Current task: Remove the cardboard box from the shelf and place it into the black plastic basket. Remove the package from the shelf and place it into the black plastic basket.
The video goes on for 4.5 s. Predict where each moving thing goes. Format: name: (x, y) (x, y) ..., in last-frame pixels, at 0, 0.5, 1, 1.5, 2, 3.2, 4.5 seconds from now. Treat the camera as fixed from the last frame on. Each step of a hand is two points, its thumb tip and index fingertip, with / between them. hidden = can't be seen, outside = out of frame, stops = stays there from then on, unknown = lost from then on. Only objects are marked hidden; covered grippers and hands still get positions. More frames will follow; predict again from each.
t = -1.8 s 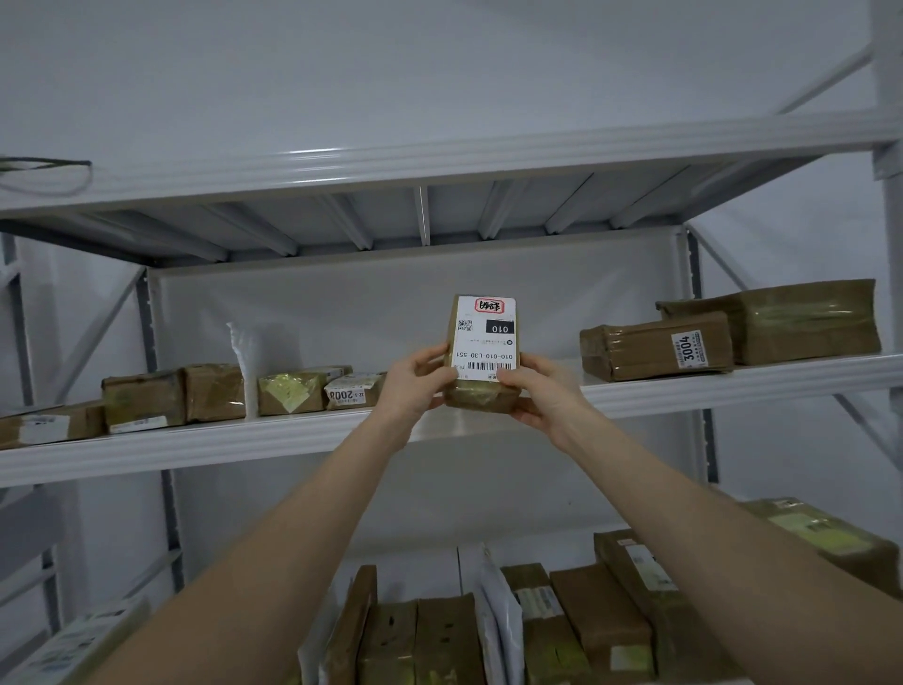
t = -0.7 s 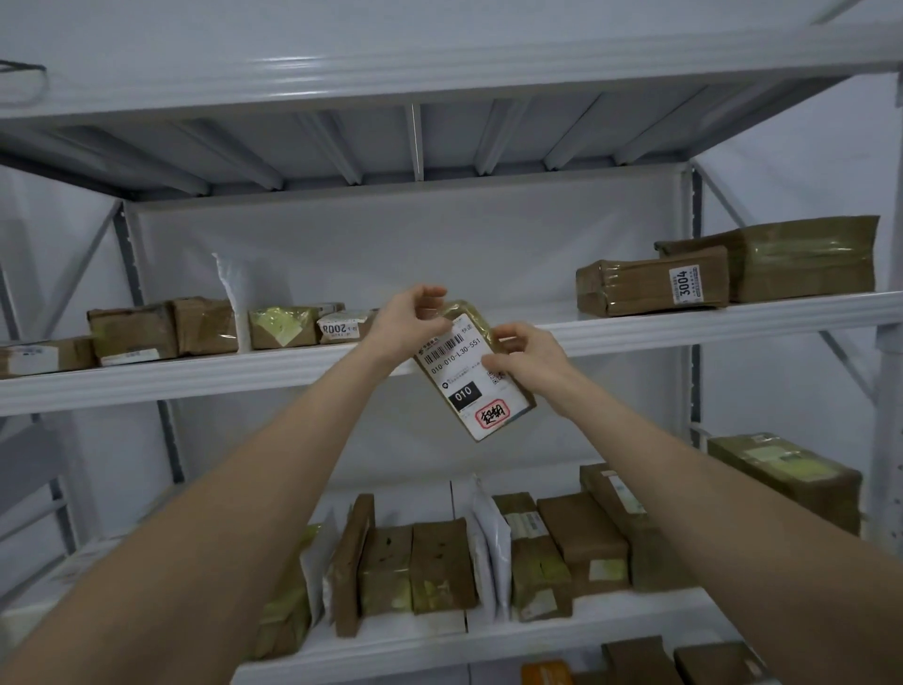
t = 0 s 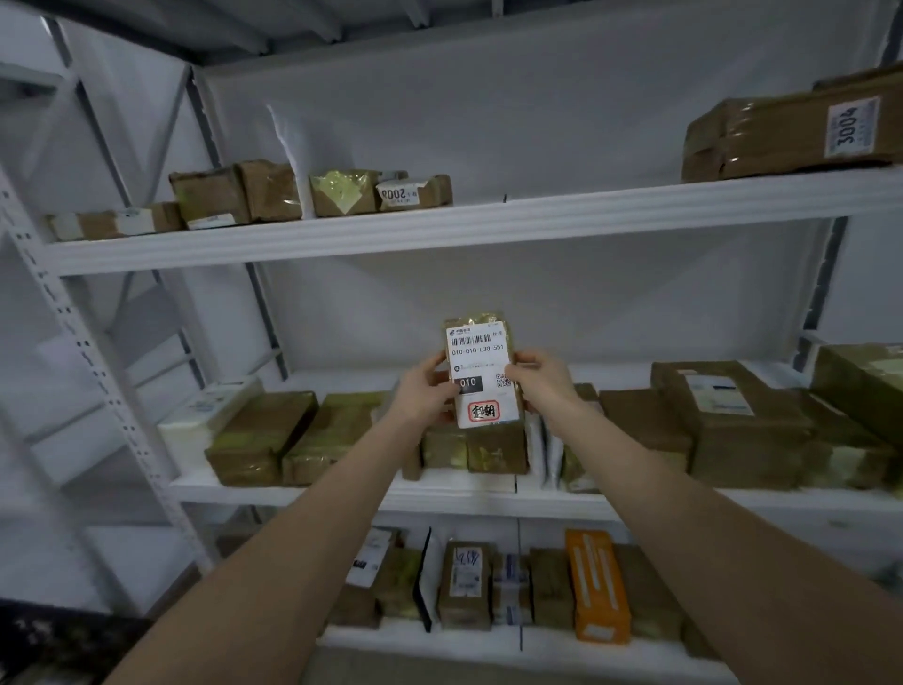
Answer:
small cardboard box with 010 label: (481, 371) (319, 487) (50, 608) outside outside outside hidden
left hand: (463, 390)/(455, 354) (304, 521)/(288, 471) (31, 641)/(21, 603) outside outside outside (411, 438)/(420, 378)
right hand: (506, 371)/(514, 357) (352, 499)/(351, 468) (96, 603)/(95, 575) (25, 647)/(15, 637) (7, 684)/(12, 672) (35, 663)/(69, 619) (446, 447)/(467, 381)

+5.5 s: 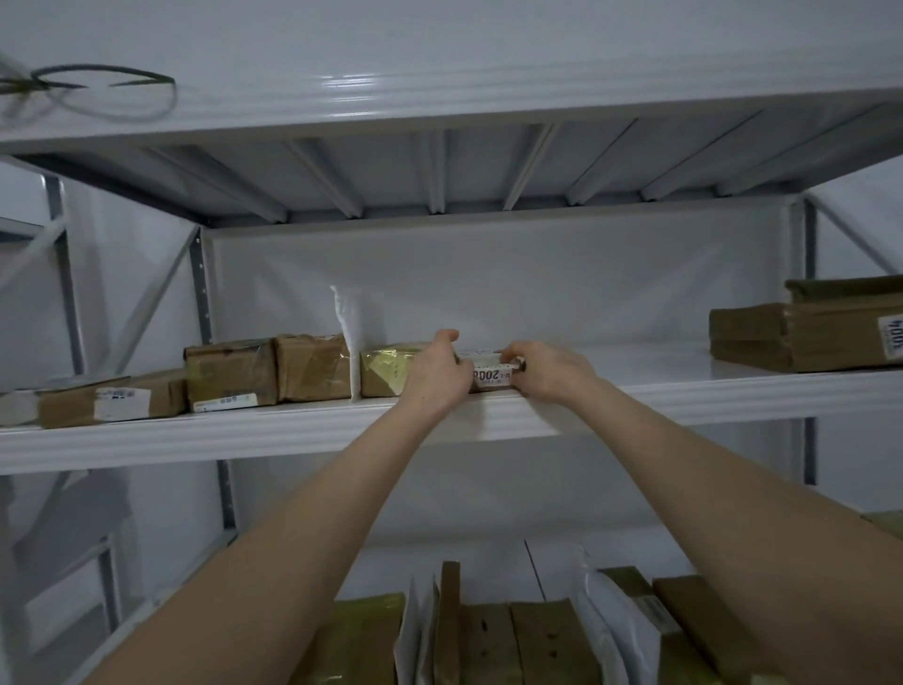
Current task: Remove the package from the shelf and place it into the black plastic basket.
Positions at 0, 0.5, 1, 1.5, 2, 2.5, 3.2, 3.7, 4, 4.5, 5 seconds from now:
small flat box with 2008 label: (490, 371) (559, 309) (668, 355) (689, 359) stops
yellow-taped box with diamond patch: (391, 370) (391, 370) (391, 370) (391, 370) (437, 364) (496, 353) (550, 323) (537, 310) (533, 285) (542, 298) (578, 359)
left hand: (459, 359)/(451, 330) (541, 344)/(539, 317) (667, 354)/(660, 323) (462, 350)/(469, 314) (413, 346)/(399, 324) (478, 358)/(474, 345) (498, 306)/(497, 315) (497, 303)/(487, 298) (491, 309)/(484, 278) (527, 349)/(517, 295) (530, 349)/(516, 309)
right hand: (514, 373)/(502, 355) (581, 347)/(578, 326) (682, 349)/(680, 340) (473, 358)/(463, 324) (460, 365)/(449, 348) (513, 349)/(538, 336) (597, 365)/(595, 320) (597, 294)/(579, 312) (584, 277)/(576, 281) (559, 303)/(571, 290) (601, 343)/(579, 333)

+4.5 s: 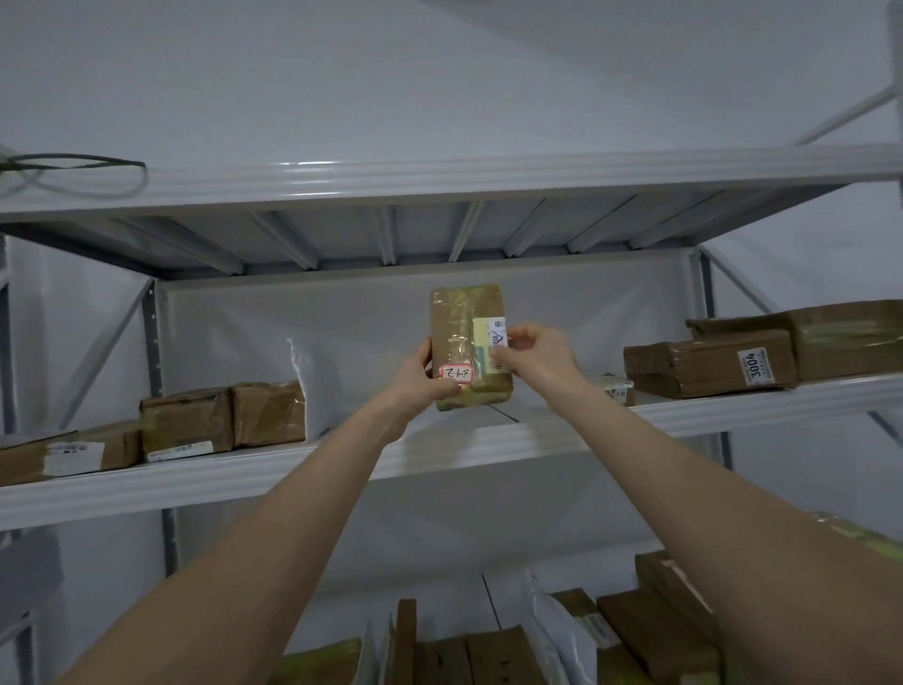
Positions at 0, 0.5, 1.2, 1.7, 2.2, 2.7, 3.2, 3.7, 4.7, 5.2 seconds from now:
yellow-taped box with diamond patch: (470, 346) (507, 396) stops
white plastic mailer: (305, 390) (305, 390) (347, 377) (421, 425) (408, 431) (426, 412) (459, 412) stops
brown package with orange-marked label: (268, 414) (268, 414) (268, 414) (268, 414) (268, 414) (268, 414) (268, 414) (292, 411) (344, 493) (321, 666)
left hand: (460, 389)/(452, 343) (465, 389)/(454, 354) (329, 383)/(337, 367) (392, 447)/(402, 437) (369, 458)/(345, 425) (374, 405)/(383, 383) (304, 373)/(309, 347) (261, 366)/(257, 362) (320, 513)/(304, 511) (282, 678)/(284, 641)
right hand: (485, 350)/(494, 339) (526, 382)/(509, 373) (394, 383)/(410, 364) (433, 440)/(458, 397) (454, 448)/(463, 410) (404, 428)/(420, 432) (383, 399)/(399, 386) (310, 395)/(326, 388) (375, 512)/(382, 499) outside/(360, 661)

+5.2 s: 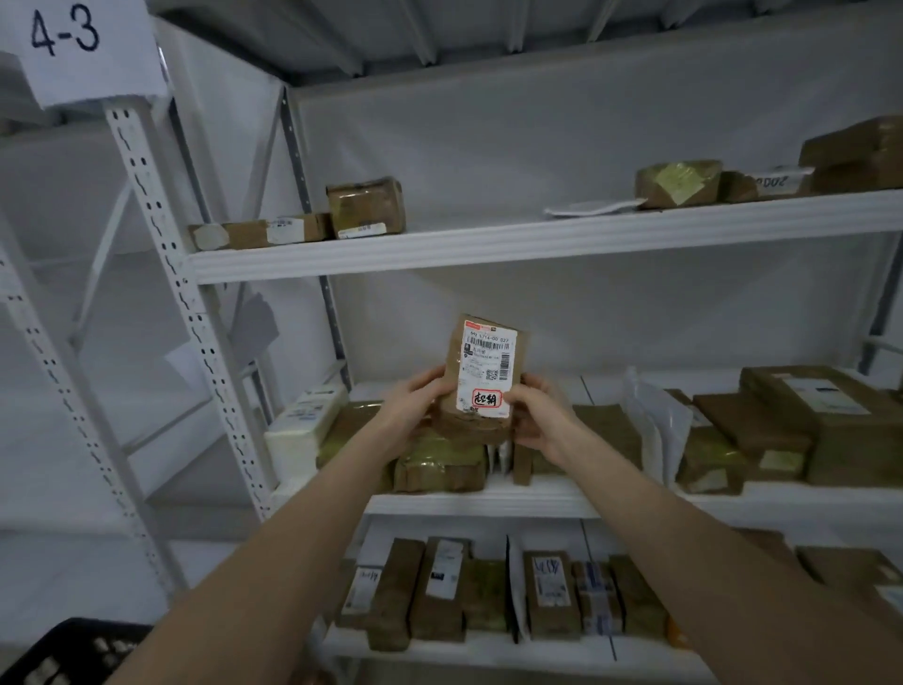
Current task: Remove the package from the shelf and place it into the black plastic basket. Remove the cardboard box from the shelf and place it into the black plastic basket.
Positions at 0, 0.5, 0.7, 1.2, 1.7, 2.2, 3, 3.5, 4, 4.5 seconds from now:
brown package with orange-marked label: (483, 379) (401, 497) (336, 550) (119, 647) outside outside outside outside outside hidden
left hand: (459, 379)/(454, 363) (383, 510)/(372, 487) (319, 557)/(307, 546) (96, 672)/(89, 660) outside outside outside outside/(145, 674) (290, 559)/(283, 520) (378, 382)/(373, 341)
right hand: (501, 401)/(507, 384) (425, 507)/(434, 471) (354, 551)/(365, 516) (146, 643)/(156, 608) outside outside outside/(184, 684) (206, 661)/(222, 615) (324, 548)/(333, 500) (411, 380)/(409, 337)

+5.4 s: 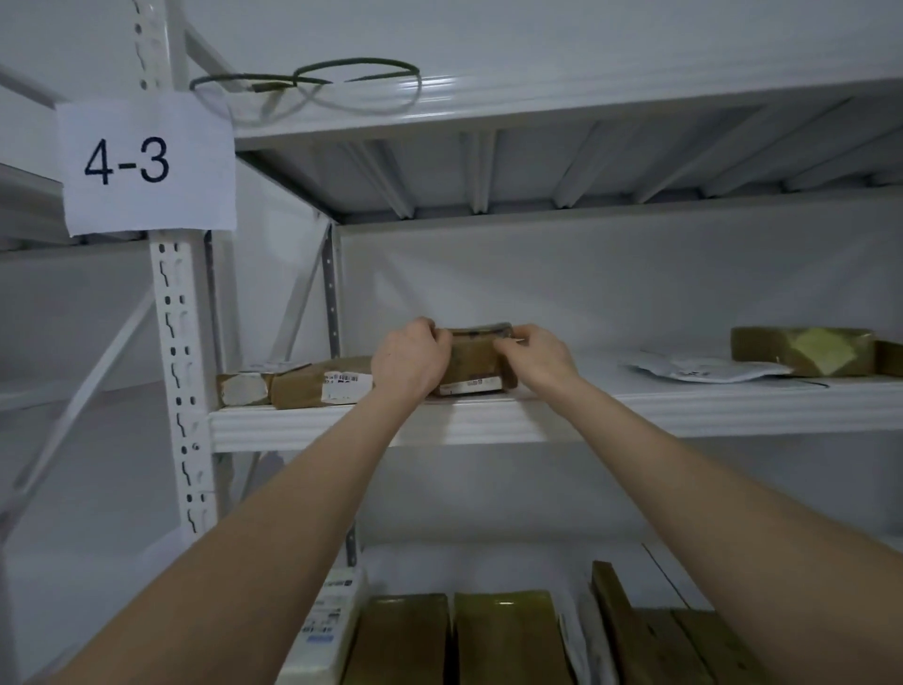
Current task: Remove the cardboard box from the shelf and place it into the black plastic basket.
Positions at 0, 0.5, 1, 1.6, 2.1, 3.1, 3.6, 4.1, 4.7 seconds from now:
taped brown cardboard box with 010 label: (473, 360) (607, 386) (678, 533) (644, 656) (645, 661) outside outside outside outside
left hand: (439, 323)/(434, 332) (563, 371)/(532, 366) (606, 527)/(606, 504) (578, 654)/(585, 608) (602, 665)/(562, 656) outside/(562, 670) outside/(580, 663) outside outside
right hand: (499, 338)/(502, 338) (637, 366)/(647, 360) (728, 545)/(709, 526) (692, 654)/(690, 663) outside/(676, 658) outside outside outside outside

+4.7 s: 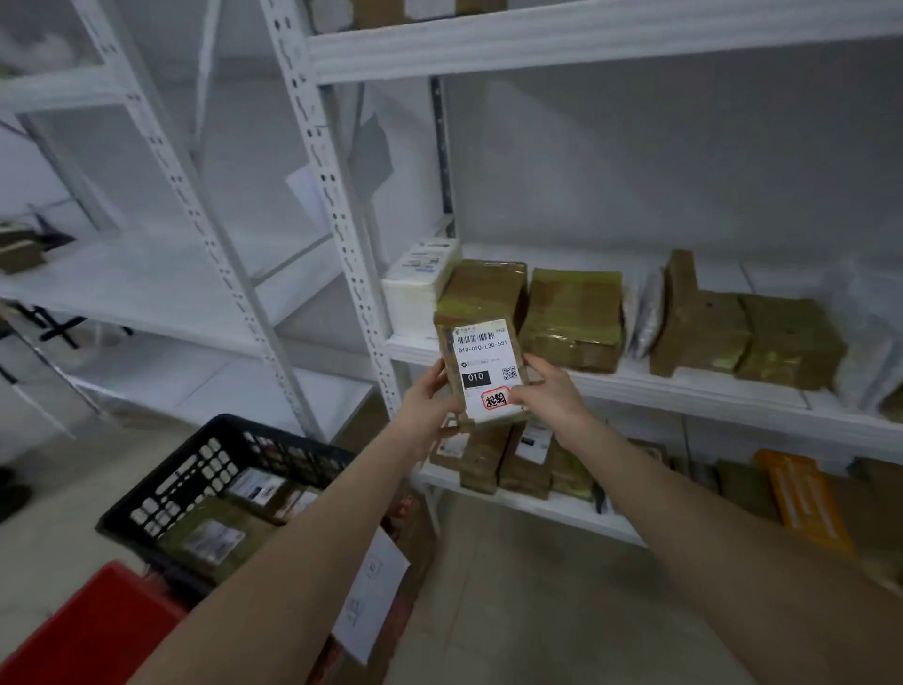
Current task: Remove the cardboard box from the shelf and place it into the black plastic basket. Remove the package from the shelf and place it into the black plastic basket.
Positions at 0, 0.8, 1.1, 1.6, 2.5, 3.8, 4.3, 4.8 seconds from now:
taped brown cardboard box with 010 label: (484, 370) (244, 497) (270, 543) (281, 564) hidden hidden hidden hidden
flat brown cardboard package: (423, 10) hidden hidden hidden hidden (427, 1) (492, 6) (597, 15)
left hand: (472, 408)/(453, 358) (233, 506)/(226, 499) (265, 550)/(262, 541) (281, 571)/(281, 560) (348, 409)/(339, 374) outside outside outside/(512, 9)
right hand: (505, 401)/(519, 355) (268, 497)/(264, 479) (288, 539)/(284, 538) (293, 570)/(294, 559) (363, 402)/(383, 376) outside outside outside/(667, 21)

